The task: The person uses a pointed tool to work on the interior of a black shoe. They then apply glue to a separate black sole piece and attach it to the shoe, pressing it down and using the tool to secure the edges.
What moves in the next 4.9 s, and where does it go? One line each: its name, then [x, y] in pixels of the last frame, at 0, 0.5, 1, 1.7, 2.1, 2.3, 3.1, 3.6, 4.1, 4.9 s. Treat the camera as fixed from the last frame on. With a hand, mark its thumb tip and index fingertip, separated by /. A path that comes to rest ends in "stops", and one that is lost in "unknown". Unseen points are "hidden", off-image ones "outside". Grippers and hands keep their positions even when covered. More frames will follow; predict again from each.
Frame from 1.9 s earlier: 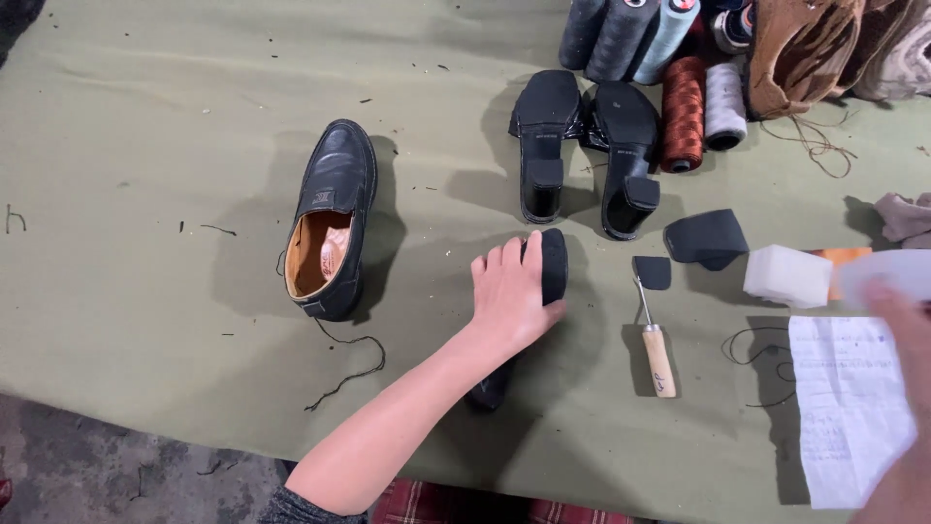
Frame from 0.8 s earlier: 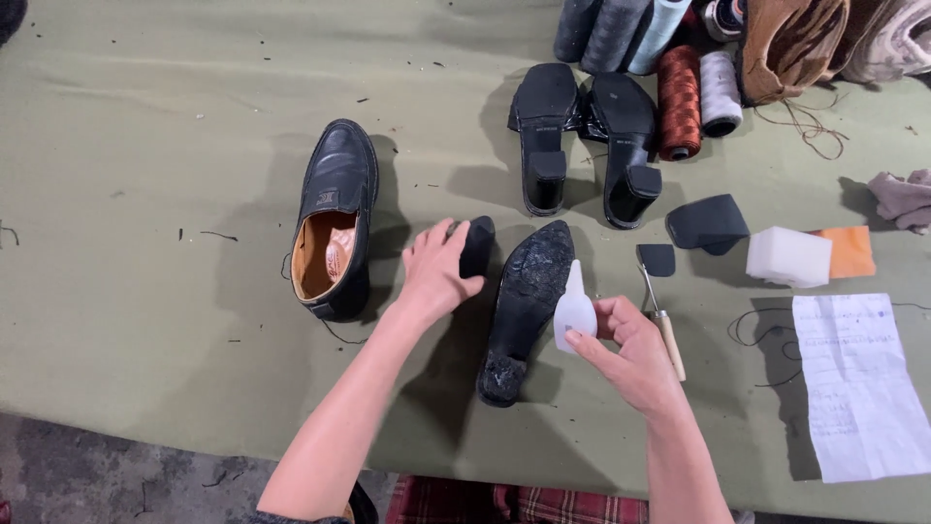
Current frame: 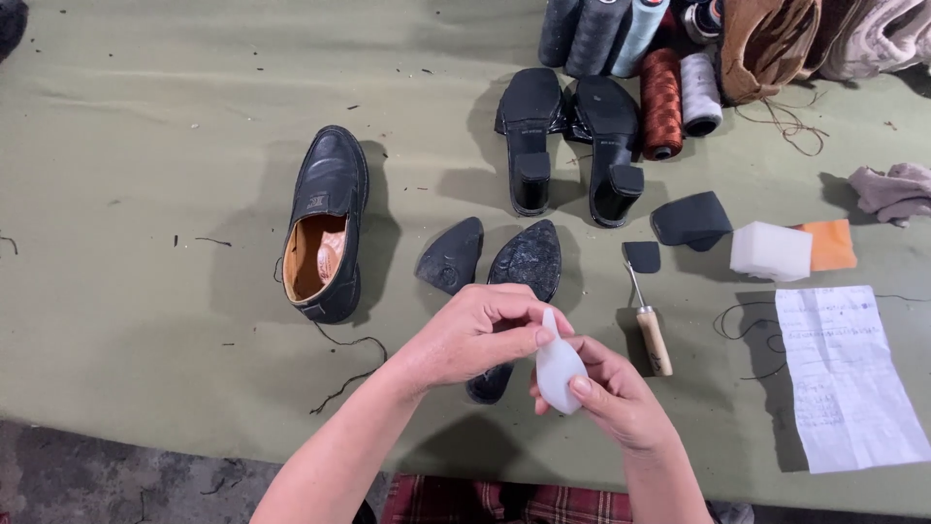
white glue bottle: [560, 373] [550, 341] [550, 340] [571, 329] [597, 304] [588, 298] [555, 291] [553, 284] [572, 291] [543, 391]
small white bottle cap: [548, 319] [534, 300] [528, 302] [508, 281] [472, 280] [463, 288] [450, 298] [455, 299] [448, 305] [414, 321]
left hand: [550, 331]/[567, 337] [550, 316]/[532, 323] [545, 317]/[534, 322] [514, 287]/[529, 274] [483, 293]/[481, 273] [474, 297]/[471, 280] [459, 307]/[458, 292] [464, 309]/[462, 293] [455, 316]/[453, 299] [422, 325]/[426, 316]
right hand: [574, 383]/[542, 353] [551, 362]/[549, 330] [548, 360]/[552, 331] [570, 347]/[580, 317] [594, 320]/[604, 292] [584, 314]/[596, 286] [549, 303]/[562, 287] [546, 295]/[561, 280] [568, 304]/[578, 287] [548, 398]/[546, 380]

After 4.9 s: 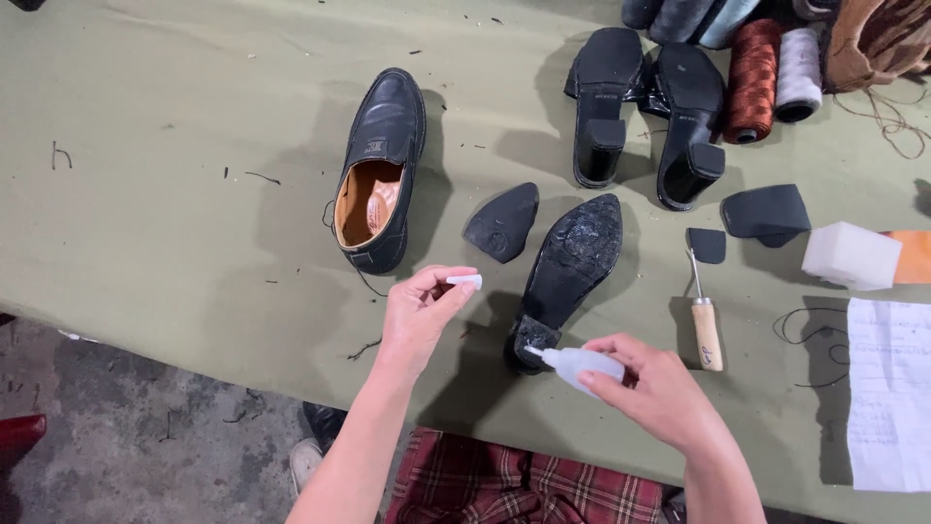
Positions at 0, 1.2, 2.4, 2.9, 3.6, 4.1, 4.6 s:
white glue bottle: [585, 368] [656, 279] [631, 251] [637, 264] [633, 323] [649, 317] [631, 353]
small white bottle cap: [464, 279] [492, 284] [511, 285] [543, 277] [600, 263] [603, 275] [610, 295]
left hand: [472, 285]/[477, 277] [500, 294]/[502, 281] [520, 297]/[522, 283] [544, 289]/[551, 275] [599, 265]/[609, 261] [609, 275]/[605, 289] [634, 304]/[638, 309]
right hand: [591, 376]/[587, 358] [659, 283]/[660, 272] [632, 254]/[634, 244] [638, 267]/[639, 256] [645, 332]/[634, 302] [636, 327]/[670, 308] [654, 350]/[618, 325]

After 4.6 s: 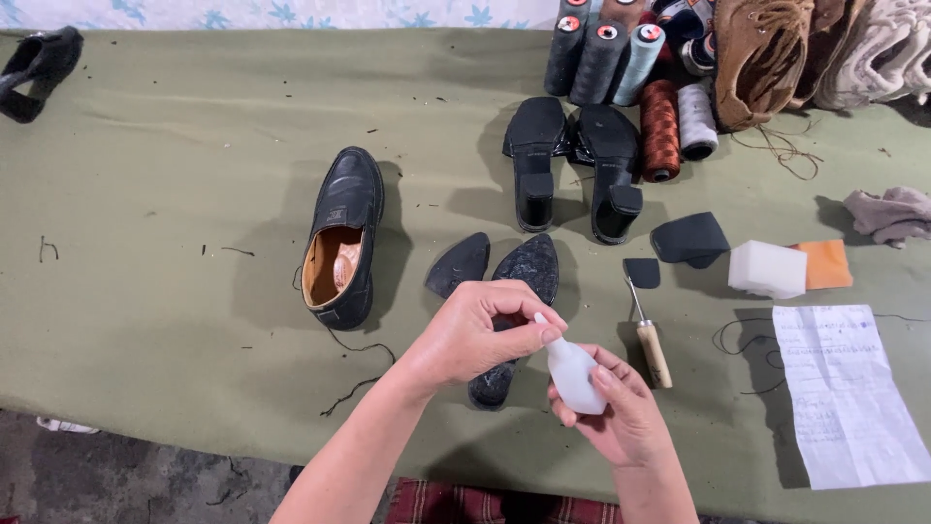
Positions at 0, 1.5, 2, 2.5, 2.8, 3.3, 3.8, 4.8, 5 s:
white glue bottle: [576, 376] [632, 364] [650, 350] [663, 353] [640, 351] [599, 340] [590, 340] [586, 355] [590, 363]
small white bottle cap: [544, 323] [629, 311] [671, 294] [687, 307] [656, 310] [602, 290] [575, 295] [540, 324] [560, 328]
left hand: [554, 328]/[560, 332] [519, 512]/outside unknown
right hand: [593, 370]/[564, 351] [658, 368]/[640, 347] [678, 349]/[637, 327] [693, 365]/[667, 336] [656, 370]/[651, 330] [626, 344]/[608, 320] [613, 345]/[598, 315] [583, 376]/[599, 335] [602, 378]/[602, 339]

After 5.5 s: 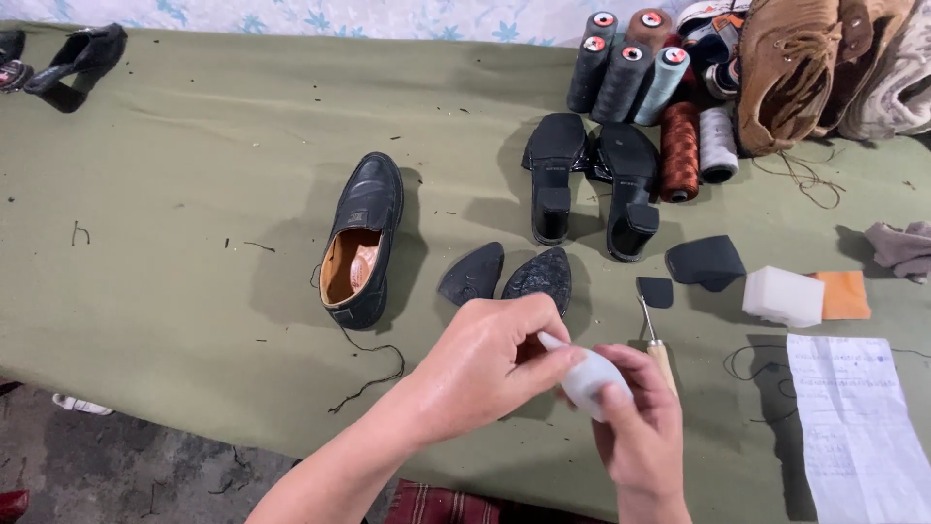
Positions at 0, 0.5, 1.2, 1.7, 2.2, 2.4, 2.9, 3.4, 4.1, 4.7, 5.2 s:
white glue bottle: [594, 383] [672, 398] hidden hidden hidden hidden hidden hidden hidden hidden hidden
pointed black sole piece: [473, 272] [473, 272] [473, 272] [473, 272] [473, 272] [484, 271] [465, 261] [541, 292] [555, 262] [547, 274] [546, 281]
left hand: [581, 361]/[555, 363] [652, 409]/[669, 345] [398, 429]/[400, 387] [463, 429]/[465, 394] [466, 323]/[463, 295] [489, 305]/[470, 258] [476, 284]/[460, 247] [527, 302]/[556, 288] [558, 302]/[550, 240] [526, 288]/[537, 254] [526, 287]/[536, 281]
right hand: [610, 387]/[602, 356] [657, 417]/[660, 379] unknown

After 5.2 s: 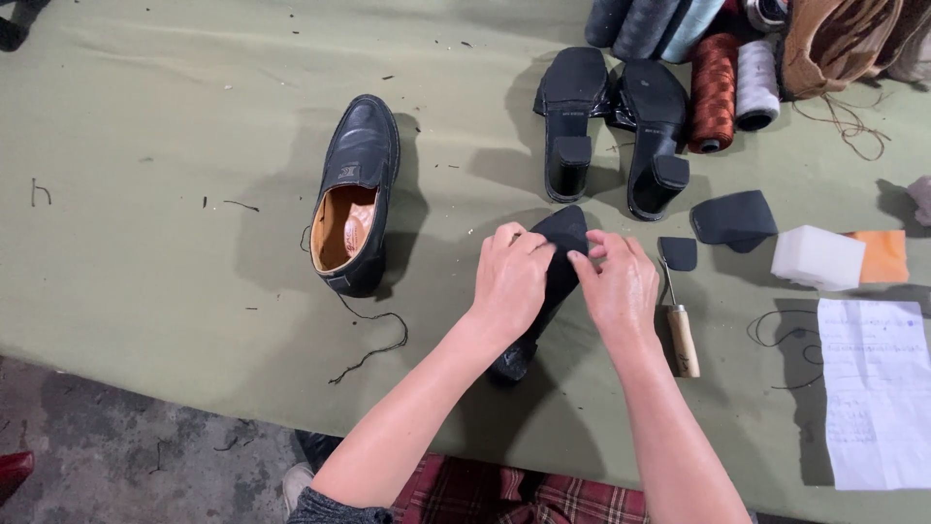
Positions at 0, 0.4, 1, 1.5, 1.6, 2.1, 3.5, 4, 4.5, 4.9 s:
wooden-handled awl: [679, 325] [679, 325] [682, 343] [570, 245] [541, 223] [501, 228] [606, 273] [588, 276] [578, 274] [573, 207]
left hand: [539, 250]/[550, 244] [491, 290]/[502, 266] [520, 381]/[492, 334] [525, 384]/[500, 340] [533, 387]/[506, 342] stops
right hand: [576, 256]/[592, 238] [675, 310]/[701, 299] [680, 346]/[670, 334] [595, 262]/[618, 241] [585, 245]/[604, 227] [542, 250]/[562, 245] [613, 273]/[630, 261] [598, 286]/[602, 273] [591, 285]/[601, 273] [618, 221]/[639, 228]

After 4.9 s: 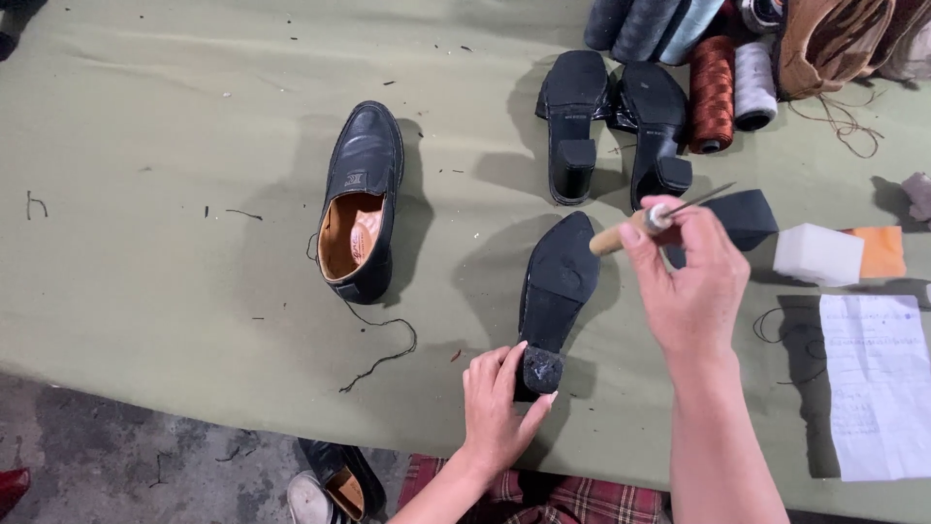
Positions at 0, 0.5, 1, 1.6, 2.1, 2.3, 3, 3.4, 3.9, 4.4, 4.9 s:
wooden-handled awl: [643, 224] [623, 197] [596, 201] [640, 251] [649, 265] [634, 264] [590, 262] [637, 275] [617, 292] stops
right hand: [630, 223]/[650, 229] [612, 200]/[630, 189] [595, 201]/[604, 188] [631, 248]/[650, 242] [638, 260]/[662, 256] [621, 263]/[641, 258] [583, 265]/[600, 248] [647, 245]/[634, 260] [620, 267]/[605, 279] [617, 267]/[604, 280] [610, 268]/[601, 277]

